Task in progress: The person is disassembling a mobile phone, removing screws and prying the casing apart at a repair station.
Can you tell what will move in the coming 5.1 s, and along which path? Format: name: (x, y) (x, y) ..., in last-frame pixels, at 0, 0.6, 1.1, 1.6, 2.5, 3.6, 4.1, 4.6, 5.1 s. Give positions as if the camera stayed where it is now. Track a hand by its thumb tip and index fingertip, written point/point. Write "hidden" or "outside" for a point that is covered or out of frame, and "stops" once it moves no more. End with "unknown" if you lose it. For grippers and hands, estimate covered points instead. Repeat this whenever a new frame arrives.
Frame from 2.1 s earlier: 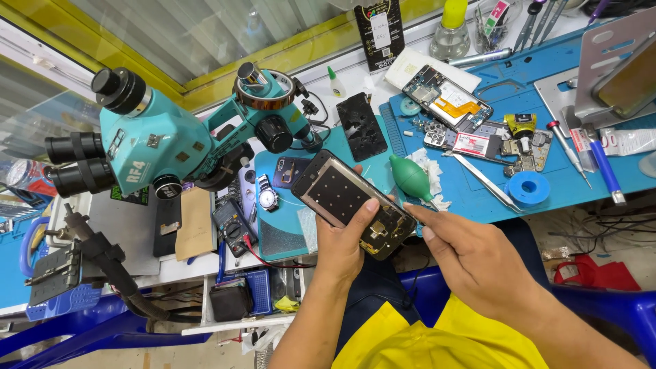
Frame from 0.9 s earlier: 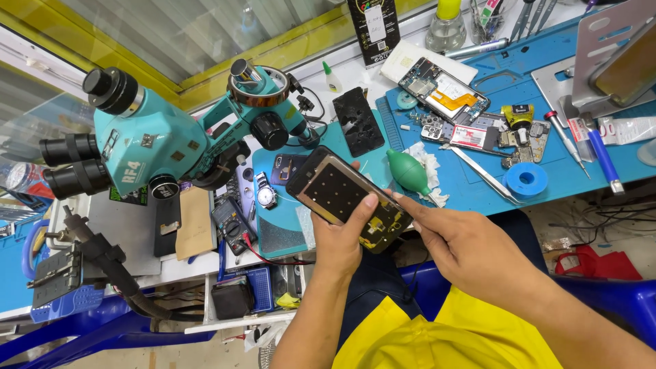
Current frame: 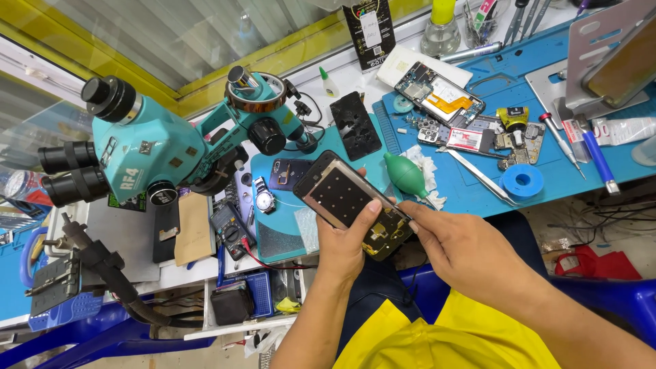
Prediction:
black phone frame: (354, 205) (364, 211) (361, 207) (362, 209) (363, 212) (355, 208) (348, 232) (346, 215) (350, 213)
black precision screwdriver: (398, 208) (405, 211) (441, 205) (427, 206) (404, 209) hidden hidden hidden hidden
left hand: (375, 203)/(350, 171) (389, 214)/(371, 183) (374, 204)/(360, 171) (382, 208)/(355, 173) (388, 213)/(368, 182) (375, 212)/(362, 181) (375, 235)/(354, 225) (357, 215)/(347, 181) (368, 210)/(352, 183)
right hand: (415, 231)/(399, 199) (414, 228)/(406, 218) (447, 223)/(397, 192) (436, 230)/(414, 195) (420, 231)/(398, 206) (483, 224)/(463, 237) unknown

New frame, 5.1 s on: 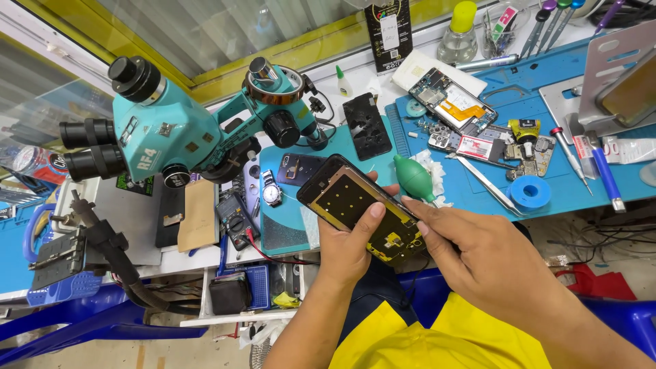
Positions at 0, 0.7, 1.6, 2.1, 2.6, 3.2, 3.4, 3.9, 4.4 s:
black phone frame: (361, 208) (376, 216) (366, 213) (370, 217) (371, 218) (379, 211) (382, 212) (366, 204) (360, 207)
black precision screwdriver: hidden (411, 206) (514, 209) (507, 208) (518, 207) (490, 186) hidden hidden hidden
left hand: (380, 206)/(365, 179) (399, 213)/(391, 186) (377, 204)/(363, 177) (384, 209)/(371, 182) (385, 212)/(371, 182) (393, 204)/(379, 175) (394, 204)/(380, 176) (362, 188)/(355, 162) (364, 199)/(336, 170)
right hand: (426, 235)/(403, 197) (418, 223)/(414, 223) (525, 184)/(510, 137) (505, 189)/(490, 179) (523, 184)/(492, 197) (490, 194)/(474, 206) (482, 205)/(468, 222) (473, 227)/(458, 186) (452, 247)/(433, 208)

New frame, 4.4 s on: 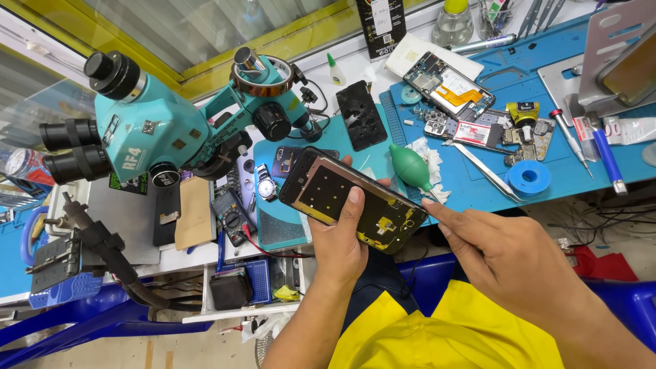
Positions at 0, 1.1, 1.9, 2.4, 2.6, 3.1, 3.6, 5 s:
black phone frame: (353, 200) (348, 195) (349, 190) (333, 201) (314, 231) (310, 250) (312, 253) (312, 225)
black precision screwdriver: hidden hidden (432, 240) (453, 222) (443, 221) (420, 221) (397, 220) (401, 215)
left hand: (356, 192)/(327, 162) (345, 181)/(334, 157) (319, 183)/(329, 154) (327, 200)/(313, 166) (299, 243)/(272, 186) (275, 287)/(281, 215) (280, 291)/(294, 213) (269, 246)/(294, 179)
right hand: (448, 237)/(428, 198) (452, 229)/(421, 197) (415, 254)/(402, 249) (450, 235)/(467, 179) (436, 229)/(418, 199) (403, 238)/(384, 205) (403, 233)/(387, 203) (401, 224)/(379, 204)

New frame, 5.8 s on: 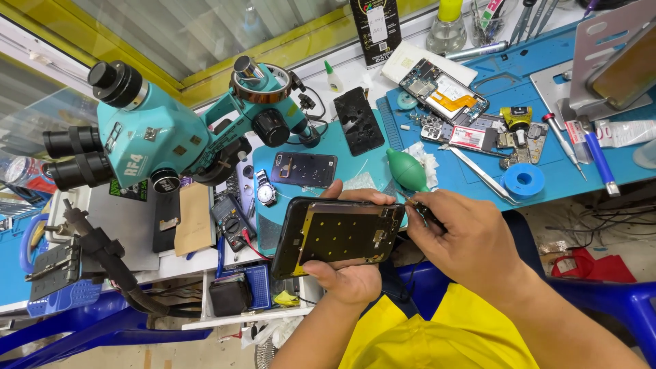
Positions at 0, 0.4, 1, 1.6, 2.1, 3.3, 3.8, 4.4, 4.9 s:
black phone frame: (338, 235) (331, 221) (303, 232) (295, 246) (296, 236) (315, 239) (323, 238) (324, 223) (365, 204)
black precision screwdriver: (426, 215) (436, 210) (395, 237) (388, 246) (382, 241) (391, 228) (395, 216) (423, 209) (463, 202)
left hand: (307, 267)/(339, 185) (297, 244)/(323, 173) (274, 253)/(266, 193) (266, 287)/(252, 215) (265, 276)/(259, 204) (284, 275)/(284, 203) (293, 270)/(300, 201) (283, 242)/(299, 183) (352, 185)/(392, 184)
right hand: (410, 215)/(414, 205) (417, 213)/(419, 209) (412, 235)/(385, 210) (394, 260)/(372, 228) (388, 251)/(370, 234) (392, 234)/(380, 232) (395, 221)/(396, 234) (409, 206)/(405, 204) (436, 211)/(432, 194)

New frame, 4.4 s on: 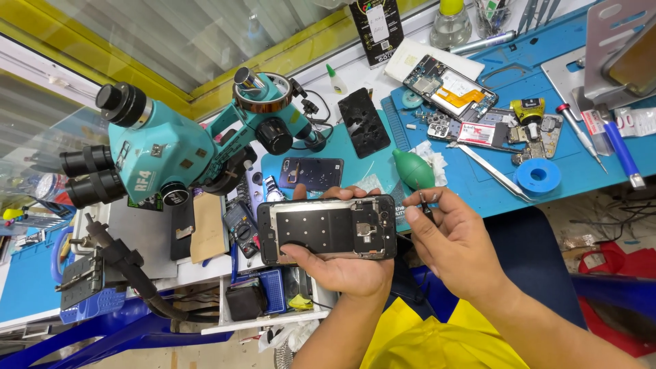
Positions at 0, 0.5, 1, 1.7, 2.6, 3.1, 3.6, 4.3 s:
black phone frame: (326, 230) (367, 209) (377, 216) (351, 204) (357, 173) (352, 169) (360, 174) (364, 176)
black precision screwdriver: (427, 211) (468, 203) hidden hidden (480, 185) stops
crumpled white tissue: (434, 161) (434, 161) (434, 161) (442, 166) (588, 165) (579, 168) stops
left hand: (285, 250)/(300, 191) (353, 191)/(393, 187) (385, 197)/(383, 187) (323, 207)/(312, 200) (353, 201)/(347, 175) (347, 200)/(340, 172) (362, 201)/(357, 177) (372, 204)/(362, 178)
right hand: (413, 209)/(409, 207) (440, 213)/(436, 196) (452, 186)/(437, 175) (446, 175)/(443, 163) (584, 175)/(595, 162) outside outside outside

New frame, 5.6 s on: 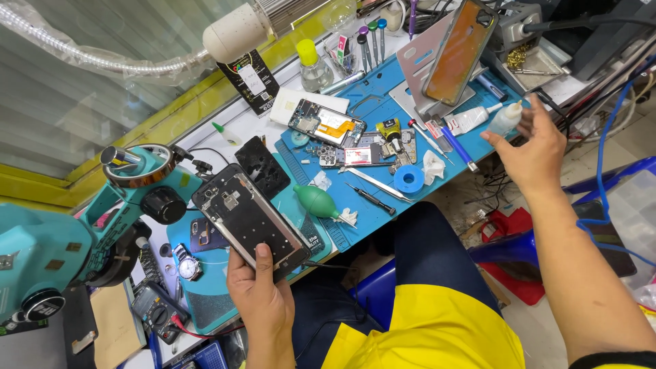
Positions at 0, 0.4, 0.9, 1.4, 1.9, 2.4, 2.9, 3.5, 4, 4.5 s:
black phone frame: (251, 222) (262, 220) (273, 223) (286, 228) (287, 238) (281, 234) (305, 242) (321, 249) (322, 252) (324, 255)
crumpled white tissue: (433, 167) (431, 163) (437, 165) (348, 249) (334, 245) (339, 262) (339, 245) (339, 225) (341, 232) (336, 221)
left hand: (260, 247)/(247, 223) (268, 236)/(250, 214) (284, 232)/(260, 205) (301, 233)/(279, 217) (305, 241)/(289, 233) (300, 241)/(278, 228) (318, 247)/(296, 232) (336, 256)/(315, 240) (335, 256)/(313, 238) (338, 258)/(318, 245)
right hand: (489, 131)/(536, 97) (430, 165)/(436, 157) (440, 155)/(435, 146) (340, 255)/(347, 243) (333, 242)/(348, 250) (333, 253)/(354, 262) (334, 239)/(354, 248) (336, 221)/(358, 232) (337, 222)/(360, 234) (334, 213)/(355, 226)

